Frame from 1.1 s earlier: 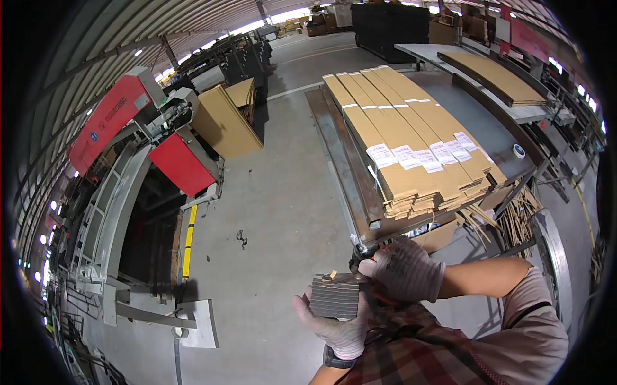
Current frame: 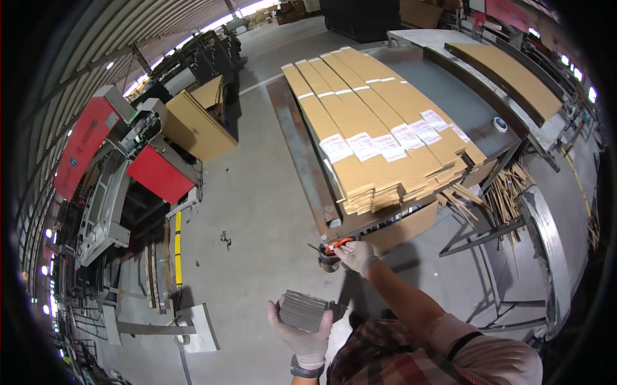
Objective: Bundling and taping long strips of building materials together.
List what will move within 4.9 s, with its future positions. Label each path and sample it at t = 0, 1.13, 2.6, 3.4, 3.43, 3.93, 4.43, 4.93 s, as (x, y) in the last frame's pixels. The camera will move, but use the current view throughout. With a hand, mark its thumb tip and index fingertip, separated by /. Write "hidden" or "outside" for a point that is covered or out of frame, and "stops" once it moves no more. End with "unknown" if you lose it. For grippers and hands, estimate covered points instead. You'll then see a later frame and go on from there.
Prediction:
taped bundle of long tan strips: (304, 312) (314, 328) (407, 155) (402, 96) (404, 97) (403, 95) (408, 94) (405, 89)
left hand: (334, 313)/(270, 303) (334, 346)/(298, 312) (476, 217)/(466, 205) (305, 190)/(302, 190) (305, 191)/(304, 192) (341, 142)/(328, 138) (396, 86)/(387, 78) (397, 87)/(388, 79)
right hand: (346, 246)/(339, 246) (320, 345)/(306, 316) (490, 278)/(493, 259) (429, 128)/(424, 122) (430, 129)/(427, 123) (402, 82)/(399, 83) (465, 143)/(464, 142) (468, 141)/(465, 145)

